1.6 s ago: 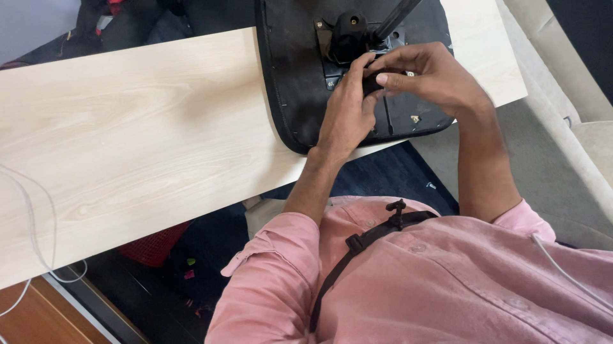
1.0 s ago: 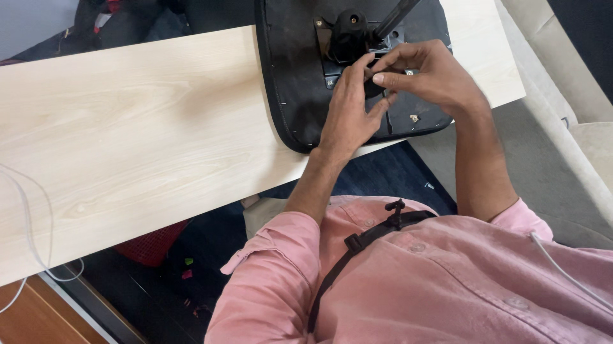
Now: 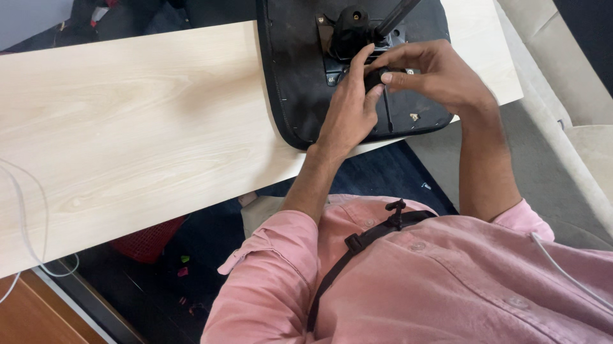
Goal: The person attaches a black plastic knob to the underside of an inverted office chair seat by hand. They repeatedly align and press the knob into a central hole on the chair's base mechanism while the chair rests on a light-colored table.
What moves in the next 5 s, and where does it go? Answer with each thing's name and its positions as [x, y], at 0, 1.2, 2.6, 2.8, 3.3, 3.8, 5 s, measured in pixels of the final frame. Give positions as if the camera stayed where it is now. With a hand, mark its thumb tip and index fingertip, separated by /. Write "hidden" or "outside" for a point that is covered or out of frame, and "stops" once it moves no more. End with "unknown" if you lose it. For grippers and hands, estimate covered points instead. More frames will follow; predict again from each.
left hand: [382, 91]/[369, 48] [390, 102]/[368, 44] [382, 90]/[366, 46] [382, 93]/[365, 45] [387, 98]/[367, 50] [380, 97]/[366, 52] [386, 96]/[370, 48]

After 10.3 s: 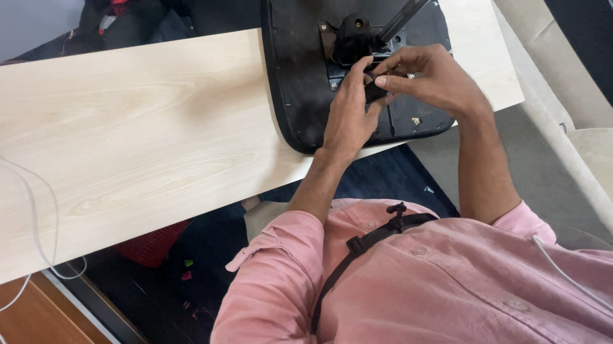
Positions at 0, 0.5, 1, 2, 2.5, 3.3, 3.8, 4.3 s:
black plastic knob: [375, 88] [379, 89] [380, 93] [381, 98] [380, 96] [382, 101] stops
left hand: [384, 102]/[368, 57] [387, 101]/[374, 59] [390, 112]/[378, 74] [390, 110]/[373, 96] [384, 111]/[371, 94] [384, 115]/[375, 93] [391, 117]/[380, 88] [389, 113]/[380, 92]
right hand: [381, 83]/[379, 72] [383, 92]/[375, 78] [386, 98]/[385, 81] [384, 102]/[375, 83] [387, 104]/[373, 82] [389, 106]/[376, 87] [386, 106]/[380, 84] [388, 98]/[382, 85]

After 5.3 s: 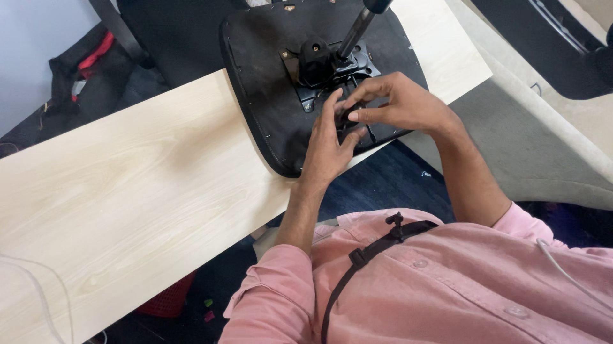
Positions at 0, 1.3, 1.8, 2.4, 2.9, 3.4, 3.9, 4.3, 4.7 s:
left hand: [364, 129]/[340, 89] [359, 127]/[343, 93] [353, 124]/[340, 88] [359, 128]/[340, 92] [357, 123]/[341, 85] [365, 130]/[336, 89] [356, 124]/[343, 108] stops

